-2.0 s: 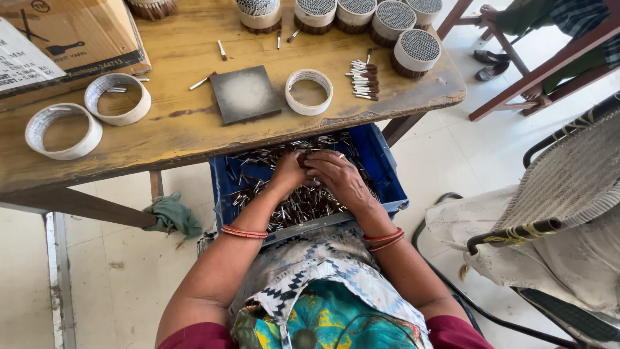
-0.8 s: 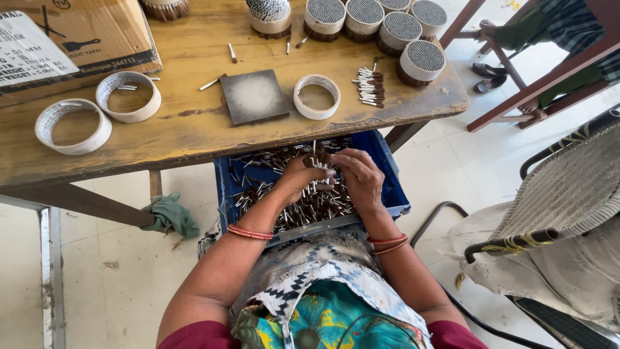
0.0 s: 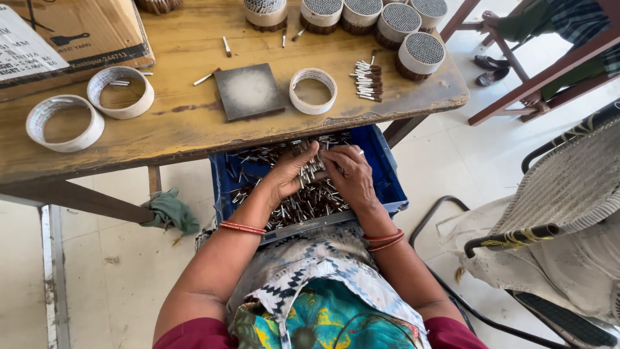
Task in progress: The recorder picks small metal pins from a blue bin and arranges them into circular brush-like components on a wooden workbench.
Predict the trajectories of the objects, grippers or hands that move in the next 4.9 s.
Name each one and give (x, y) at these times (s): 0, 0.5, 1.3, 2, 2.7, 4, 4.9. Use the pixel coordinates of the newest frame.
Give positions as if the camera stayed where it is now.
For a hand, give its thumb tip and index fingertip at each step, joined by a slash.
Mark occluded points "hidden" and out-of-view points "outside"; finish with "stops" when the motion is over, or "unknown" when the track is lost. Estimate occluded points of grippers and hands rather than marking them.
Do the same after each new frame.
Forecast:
bundle of brown bristle tips with metal pins: (307, 163) (305, 154) (306, 162) (310, 162) (309, 163) (321, 162) (307, 153)
left hand: (314, 146)/(318, 148) (314, 162)/(309, 154) (314, 147)/(317, 148) (316, 151)/(317, 148) (323, 180)/(330, 166) (332, 178)/(330, 146) (323, 161)/(321, 151)
right hand: (326, 161)/(325, 151) (313, 173)/(310, 161) (320, 168)/(318, 157) (329, 159)/(332, 152) (310, 193)/(304, 150) (332, 155)/(333, 154) (328, 162)/(329, 150)

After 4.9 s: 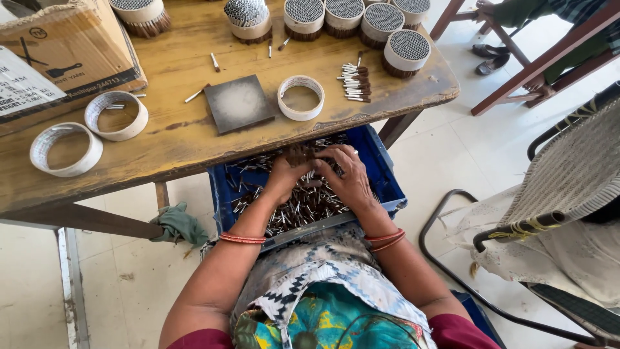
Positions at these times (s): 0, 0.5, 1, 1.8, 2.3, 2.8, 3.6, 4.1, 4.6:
bundle of brown bristle tips with metal pins: (300, 158) (306, 160) (299, 162) (304, 168) (306, 168) (303, 169) (303, 166) (302, 163) (314, 162)
left hand: (317, 164)/(315, 155) (318, 175)/(312, 157) (309, 159)/(309, 154) (313, 163)/(312, 151) (321, 178)/(323, 166) (315, 167)/(319, 155) (311, 161)/(316, 155) (307, 158)/(311, 153) (326, 178)/(324, 164)
right hand: (319, 165)/(320, 153) (316, 172)/(316, 164) (316, 169)/(316, 159) (301, 193)/(308, 149) (305, 193)/(302, 152) (305, 187)/(305, 148) (318, 167)/(320, 160) (310, 183)/(304, 178) (328, 156)/(326, 146)

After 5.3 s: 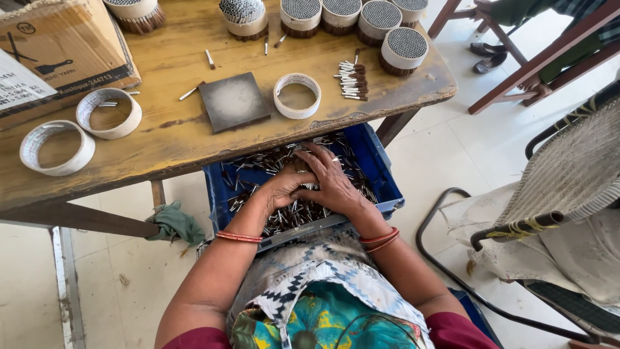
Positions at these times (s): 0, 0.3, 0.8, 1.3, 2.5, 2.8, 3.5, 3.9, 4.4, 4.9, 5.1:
bundle of brown bristle tips with metal pins: (302, 169) (303, 169) (302, 168) (314, 167) (298, 159) (303, 163) (299, 163) (303, 171) (316, 175) (318, 168) (304, 163)
left hand: (319, 180)/(324, 165) (318, 181)/(323, 167) (312, 176)/(312, 164) (320, 179)/(308, 134) (315, 164)/(314, 156) (310, 156)/(312, 152) (307, 156)/(310, 152) (321, 184)/(325, 172) (325, 185)/(319, 138) (326, 186)/(324, 145) (306, 152)/(307, 148)
right hand: (296, 197)/(297, 150) (301, 194)/(296, 150) (297, 193)/(293, 154) (312, 165)/(310, 154) (315, 161)/(317, 145) (322, 163)/(322, 154) (317, 164)/(321, 158) (301, 197)/(293, 157) (316, 161)/(316, 159) (329, 153)/(327, 151) (320, 164)/(320, 154)

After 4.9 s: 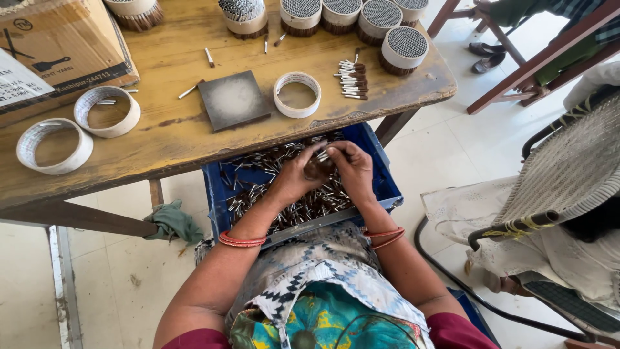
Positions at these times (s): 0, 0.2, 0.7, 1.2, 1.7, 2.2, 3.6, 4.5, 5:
bundle of brown bristle tips with metal pins: (318, 165) (303, 160) (300, 155) (299, 161) (303, 168) (302, 170) (313, 170) (303, 171) (320, 175)
left hand: (326, 183)/(324, 142) (307, 149)/(307, 145) (321, 166)/(316, 152) (311, 158)/(311, 152) (318, 182)/(322, 168) (319, 181)/(322, 170) (321, 182)/(316, 138) (320, 182)/(324, 169) (331, 198)/(315, 133)
right hand: (329, 151)/(328, 148) (321, 161)/(320, 151) (320, 159)/(317, 147) (330, 154)/(330, 146) (303, 193)/(295, 152) (298, 195)/(291, 155) (318, 159)/(321, 156) (298, 196)/(292, 152) (310, 171)/(316, 168)

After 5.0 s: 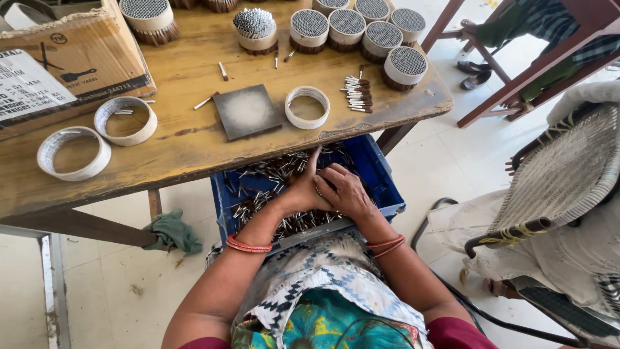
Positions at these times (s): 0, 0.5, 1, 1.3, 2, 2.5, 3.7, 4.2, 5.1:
bundle of brown bristle tips with metal pins: (322, 186) (319, 112) (295, 103) (297, 96) stops
left hand: (335, 208)/(319, 147) (343, 219)/(345, 206) (333, 217)/(339, 215) (314, 221)/(311, 219) (287, 192)/(274, 170) (312, 199)/(285, 158) (314, 173)/(315, 174) (326, 199)/(326, 186) (313, 171)/(317, 177)
right hand: (316, 182)/(322, 180) (312, 91)/(315, 87) (273, 97)/(274, 70) (288, 82)/(283, 37) (357, 202)/(356, 190) (323, 189)/(314, 170) (311, 205)/(314, 174) (321, 184)/(320, 175) (330, 170)/(330, 162)

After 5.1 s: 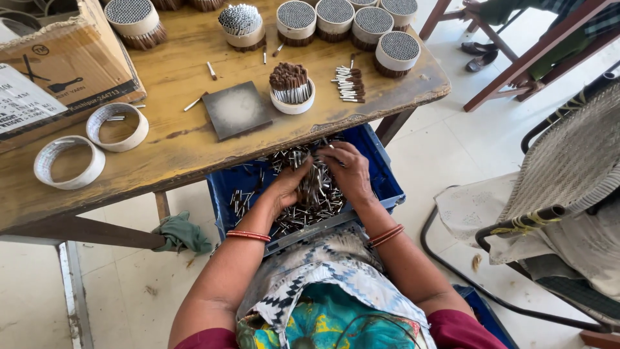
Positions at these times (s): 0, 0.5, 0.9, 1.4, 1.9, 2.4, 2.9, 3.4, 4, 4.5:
bundle of brown bristle tips with metal pins: (313, 177) (310, 174) (307, 181) (307, 183) (306, 170) (308, 178) (305, 171) (305, 177) (298, 170) (303, 176)
left hand: (310, 160)/(315, 166) (321, 186)/(314, 168) (310, 161)/(311, 158) (314, 167)/(317, 166) (315, 180)/(311, 161) (311, 162)/(316, 162) (316, 180)/(313, 166) (307, 162)/(310, 159) (310, 170)/(308, 163) (319, 182)/(321, 176)
right hand: (325, 157)/(325, 149) (311, 177)/(307, 164) (311, 170)/(312, 164) (324, 160)/(321, 153) (309, 179)/(304, 158) (322, 163)/(317, 154) (311, 173)/(307, 159) (302, 185)/(301, 163) (307, 179)/(304, 171) (302, 192)/(296, 156)

